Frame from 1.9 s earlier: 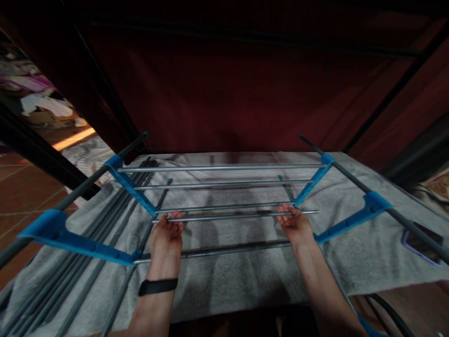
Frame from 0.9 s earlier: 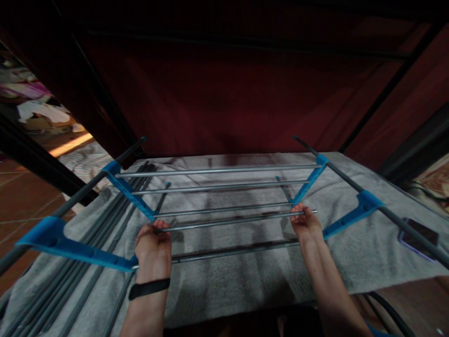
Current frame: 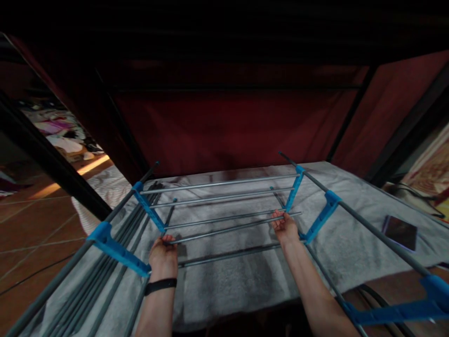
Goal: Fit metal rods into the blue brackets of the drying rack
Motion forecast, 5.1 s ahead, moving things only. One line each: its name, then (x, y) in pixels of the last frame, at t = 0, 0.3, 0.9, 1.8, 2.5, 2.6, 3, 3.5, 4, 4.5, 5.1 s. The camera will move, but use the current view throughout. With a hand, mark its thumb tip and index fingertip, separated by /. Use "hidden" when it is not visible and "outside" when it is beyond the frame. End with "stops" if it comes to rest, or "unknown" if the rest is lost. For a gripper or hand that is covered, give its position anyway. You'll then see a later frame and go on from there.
silver metal rod: (234, 227) (232, 229) (226, 228) (223, 225) (205, 221) (208, 222) (218, 221) (225, 219) (225, 228) (230, 228) (237, 230)
left hand: (165, 240)/(160, 238) (171, 239)/(166, 238) (202, 232)/(199, 228) (219, 226)/(219, 223) (222, 219)/(220, 218) (221, 219)/(220, 218) (215, 218)/(215, 218) (196, 215)/(197, 217) (164, 228)/(161, 230) (150, 238)/(149, 234) (157, 239)/(153, 237)
right hand: (281, 213)/(283, 214) (277, 215)/(280, 214) (261, 218)/(265, 216) (244, 219)/(244, 219) (253, 218)/(254, 216) (255, 218)/(255, 216) (260, 217)/(261, 214) (279, 214)/(280, 211) (300, 215)/(300, 214) (295, 217)/(298, 212) (305, 216)/(304, 215)

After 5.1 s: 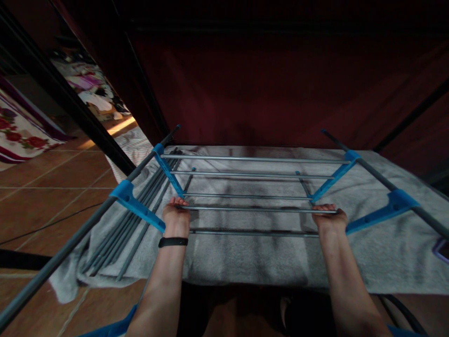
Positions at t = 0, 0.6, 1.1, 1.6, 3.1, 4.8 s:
right hand: (336, 210)/(336, 210) (334, 208)/(331, 208) (331, 204)/(330, 207) (330, 204)/(330, 206) (330, 202)/(330, 204) (330, 199)/(331, 203)

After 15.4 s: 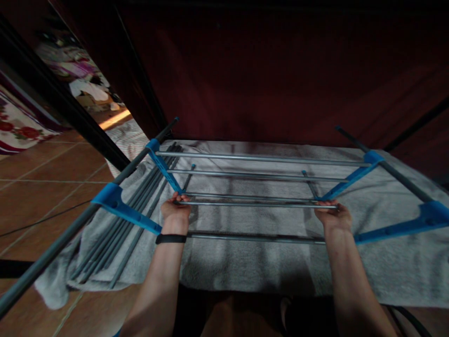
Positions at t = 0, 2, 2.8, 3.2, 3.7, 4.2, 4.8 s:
silver metal rod: (256, 205) (257, 202) (263, 199) (264, 199) (263, 199) (257, 202) (257, 203)

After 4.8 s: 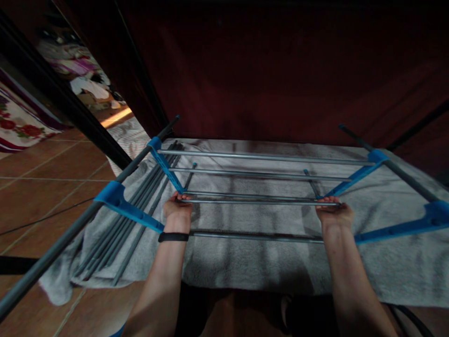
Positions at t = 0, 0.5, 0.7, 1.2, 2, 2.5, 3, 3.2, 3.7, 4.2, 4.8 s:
silver metal rod: (259, 202) (256, 201) (257, 202) (256, 201) (257, 202) (259, 202) (253, 201) (250, 199) (247, 196) (248, 197) (252, 196)
left hand: (179, 196)/(175, 195) (176, 197)/(174, 195) (178, 197)/(174, 195) (177, 196)/(173, 195) (177, 195)/(172, 195) (178, 194)/(173, 194) (172, 191)/(171, 190) (165, 186)/(168, 186) (152, 183)/(162, 178) (152, 179)/(163, 181) (162, 181)/(170, 185)
right hand: (343, 203)/(340, 201) (340, 200)/(340, 200) (341, 202)/(340, 201) (340, 202)/(342, 201) (340, 202)/(342, 203) (343, 204)/(343, 203) (337, 202)/(339, 203) (332, 203)/(334, 203) (329, 204)/(331, 201) (329, 201)/(331, 201) (337, 199)/(338, 198)

